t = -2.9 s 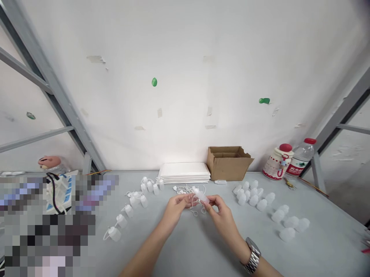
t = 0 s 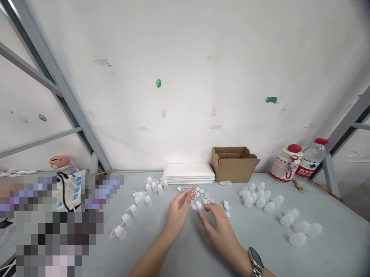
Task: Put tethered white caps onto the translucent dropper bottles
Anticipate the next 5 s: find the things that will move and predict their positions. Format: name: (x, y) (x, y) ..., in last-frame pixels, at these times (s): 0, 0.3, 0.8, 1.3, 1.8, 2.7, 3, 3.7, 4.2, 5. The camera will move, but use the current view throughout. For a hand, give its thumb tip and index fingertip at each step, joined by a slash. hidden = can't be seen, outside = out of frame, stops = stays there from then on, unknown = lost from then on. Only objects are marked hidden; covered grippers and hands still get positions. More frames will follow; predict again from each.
translucent dropper bottle: (201, 209) (188, 192) (155, 196) stops
white tethered cap: (198, 203) (190, 188) hidden hidden hidden hidden hidden hidden hidden hidden
translucent dropper bottle: (225, 183) (225, 183) (225, 183) (224, 183) (222, 184) (201, 200) (199, 204) stops
white plastic tether loop: hidden hidden hidden hidden (191, 205) (190, 198) (192, 197) (195, 198) stops
left hand: (193, 194)/(195, 189) (198, 228)/(207, 216) (205, 238)/(215, 223) (180, 196)/(180, 189) (191, 214)/(196, 208) (192, 193)/(191, 197) (194, 194)/(192, 196) (195, 197)/(197, 192) stops
right hand: (202, 213)/(202, 207) (185, 194)/(188, 199) (157, 198)/(157, 202) (211, 183)/(209, 184) (227, 185)/(226, 187) (201, 204)/(201, 201) (199, 209)/(199, 206) (198, 207)/(197, 206) (203, 207)/(200, 210) (198, 209)/(195, 209)

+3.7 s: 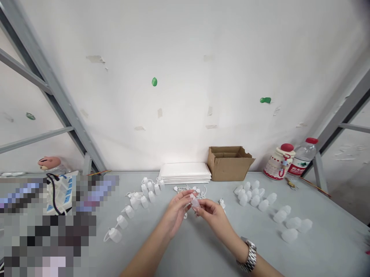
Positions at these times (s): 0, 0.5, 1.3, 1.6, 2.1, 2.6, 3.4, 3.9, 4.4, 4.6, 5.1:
left hand: (191, 197)/(194, 191) (189, 198)/(194, 193) (191, 199)/(194, 193) (193, 202)/(196, 195) (190, 200)/(198, 194) (193, 202)/(200, 199) (192, 198)/(198, 194) (192, 197)/(191, 195) (197, 203)/(189, 197) (197, 202)/(190, 197) (195, 200)/(192, 197)
right hand: (194, 207)/(193, 205) (199, 206)/(196, 210) (194, 209)/(191, 209) (192, 210)/(190, 208) (195, 207)/(193, 205) (195, 211)/(194, 211) (199, 206)/(193, 205) (199, 206)/(193, 206) (201, 208)/(195, 213) (202, 208)/(198, 218) (200, 207)/(195, 213)

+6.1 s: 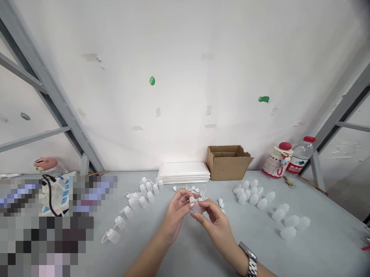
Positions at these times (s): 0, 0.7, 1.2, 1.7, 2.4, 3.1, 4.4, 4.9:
translucent dropper bottle: (195, 206) (201, 196) (198, 198) (195, 202) (195, 205) (196, 203) (196, 205) (200, 198)
white plastic tether loop: (191, 200) (203, 189) (201, 190) (197, 194) hidden hidden hidden hidden
white tethered cap: hidden (181, 208) (185, 207) (189, 196) (189, 197) (190, 197) (191, 198) (196, 192)
left hand: (193, 202)/(192, 199) (183, 213)/(181, 210) (184, 210)/(186, 209) (190, 195)/(188, 196) (190, 197)/(186, 191) (190, 196)/(191, 194) (192, 197)/(190, 193) (193, 198)/(195, 200)
right hand: (195, 212)/(195, 208) (201, 201)/(201, 198) (198, 203)/(197, 200) (194, 207)/(196, 204) (196, 210)/(195, 208) (199, 200)/(195, 203) (199, 201)/(194, 212) (203, 195)/(199, 207)

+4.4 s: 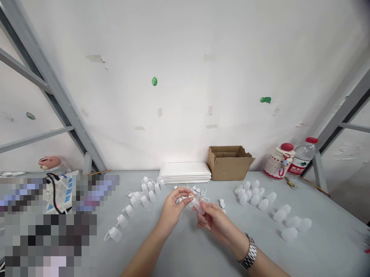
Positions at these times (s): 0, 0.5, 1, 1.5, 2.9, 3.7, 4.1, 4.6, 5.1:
translucent dropper bottle: (198, 205) (201, 197) (204, 195) (197, 205) (198, 205) (197, 202) (195, 200) (160, 194) (160, 195)
white tethered cap: (192, 198) (197, 192) (200, 191) (191, 200) (191, 200) (193, 198) (194, 195) hidden hidden
left hand: (193, 197)/(191, 193) (194, 198)/(196, 199) (192, 195)/(193, 195) (186, 190)/(186, 189) (186, 191)/(188, 191) (186, 190)/(189, 189) (190, 204)/(195, 192) (205, 231)/(212, 213) (184, 211)/(185, 198)
right hand: (200, 200)/(195, 211) (205, 195)/(200, 207) (208, 195)/(205, 206) (199, 208)/(196, 207) (199, 208)/(198, 205) (202, 203)/(197, 211) (195, 203)/(195, 203) (158, 196)/(162, 200) (186, 201)/(181, 199)

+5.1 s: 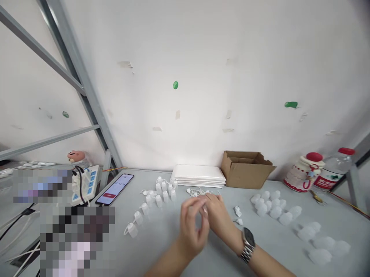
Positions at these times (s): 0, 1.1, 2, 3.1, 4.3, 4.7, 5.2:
translucent dropper bottle: (321, 257) hidden (221, 205) (229, 196) (219, 210) (219, 212) (221, 215)
white plastic tether loop: hidden hidden (208, 206) (207, 184) (211, 201) (220, 204) (215, 205)
left hand: (202, 216)/(204, 202) (213, 222)/(218, 222) (211, 206)/(207, 208) (206, 184)/(206, 181) (212, 201)/(213, 197) (214, 204)/(216, 200) (214, 208)/(219, 202)
right hand: (200, 205)/(196, 203) (285, 228)/(291, 238) (218, 206)/(216, 209) (224, 196)/(221, 198) (214, 212)/(212, 209) (214, 213)/(214, 210) (218, 217)/(216, 218)

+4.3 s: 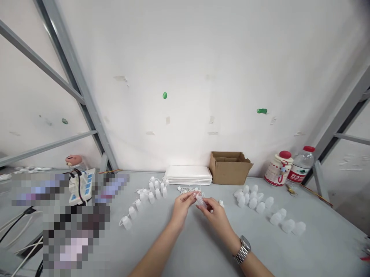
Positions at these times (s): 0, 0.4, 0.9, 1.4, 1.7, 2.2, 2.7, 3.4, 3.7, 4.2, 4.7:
white plastic tether loop: (196, 195) (203, 196) (199, 197) (202, 200) (204, 201) (208, 200) (197, 198) (206, 200) (207, 201) (195, 208) (194, 208)
left hand: (196, 194)/(198, 192) (197, 196)/(200, 194) (198, 200)/(203, 195) (196, 200)/(204, 199) (197, 200)/(206, 200) (202, 199)/(208, 199) (197, 196)/(202, 194) (197, 199)/(206, 197) (197, 197)/(206, 197) (195, 197)/(202, 192) (198, 195)/(203, 194)
right hand: (198, 204)/(198, 203) (198, 204)/(199, 203) (200, 206)/(199, 208) (201, 209)/(200, 210) (204, 209)/(200, 211) (202, 204)/(200, 215) (202, 205)/(200, 208) (205, 207)/(203, 206) (204, 207)/(202, 207) (204, 207)/(206, 200) (204, 205)/(204, 201)

